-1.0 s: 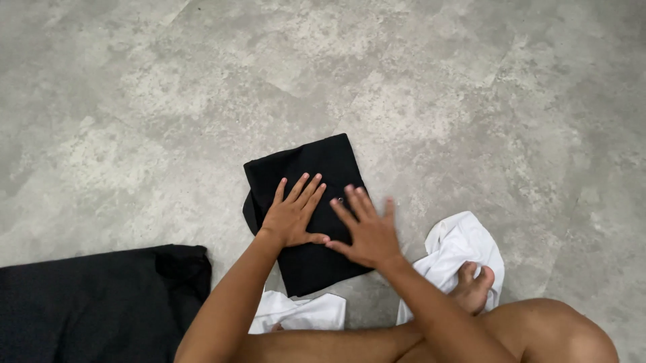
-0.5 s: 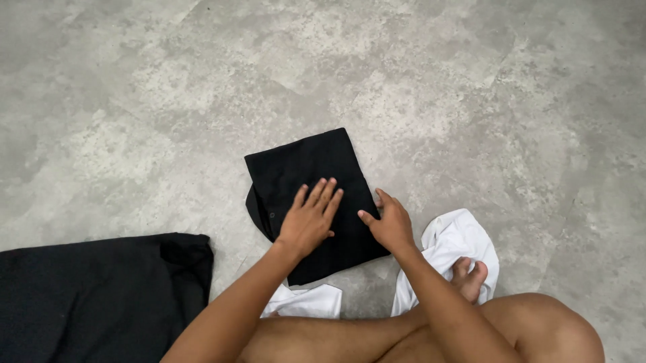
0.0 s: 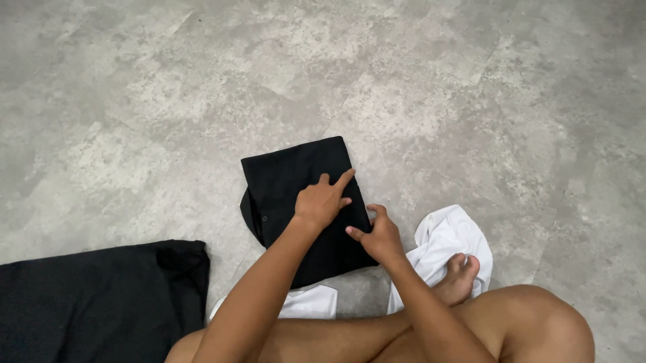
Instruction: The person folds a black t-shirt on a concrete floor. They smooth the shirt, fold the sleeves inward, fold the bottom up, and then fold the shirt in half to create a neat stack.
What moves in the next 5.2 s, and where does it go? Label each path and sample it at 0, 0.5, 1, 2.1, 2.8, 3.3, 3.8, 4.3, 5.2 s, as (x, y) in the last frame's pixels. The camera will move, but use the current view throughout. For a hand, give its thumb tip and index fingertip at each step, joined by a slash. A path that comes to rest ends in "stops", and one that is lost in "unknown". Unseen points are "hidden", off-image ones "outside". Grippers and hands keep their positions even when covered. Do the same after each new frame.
black collared shirt with white patches: (308, 210) (300, 208) (328, 177) (318, 208) (318, 217) (317, 212) (324, 222) (326, 217) (329, 215)
left hand: (349, 200)/(352, 171) (321, 185)/(339, 165) (321, 156)/(313, 141) (273, 197)/(242, 183) (330, 209)/(313, 174) (334, 175)/(319, 150) (303, 210)/(271, 190) (314, 196)/(281, 179) (296, 185)/(290, 174)
right hand: (348, 230)/(369, 210) (338, 242)/(348, 226) (396, 192)/(385, 182) (372, 203)/(388, 193) (360, 220)/(382, 208) (323, 241)/(335, 204) (347, 220)/(363, 183) (339, 203)/(357, 179) (348, 185)/(352, 178)

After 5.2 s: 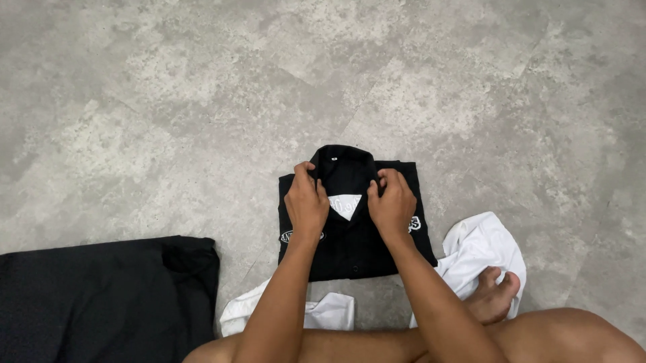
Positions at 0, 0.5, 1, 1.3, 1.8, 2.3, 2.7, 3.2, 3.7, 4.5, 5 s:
black collared shirt with white patches: (352, 218) (353, 217) (354, 217) (350, 214) (353, 216) (353, 220) (362, 204) (497, 185) outside outside outside
left hand: (317, 183)/(312, 171) (324, 184)/(303, 167) (287, 190)/(268, 191) (283, 189)/(279, 197) (272, 199)/(261, 202) (307, 240)/(272, 228) (308, 213)/(303, 208) (423, 172)/(418, 157) outside (638, 327)/outside (639, 311)/(642, 280)
right hand: (375, 185)/(380, 178) (372, 186)/(384, 165) (417, 181)/(433, 172) (406, 184)/(415, 185) (428, 185)/(429, 174) (397, 224)/(409, 221) (414, 200)/(417, 191) (580, 193)/(581, 178) outside outside outside

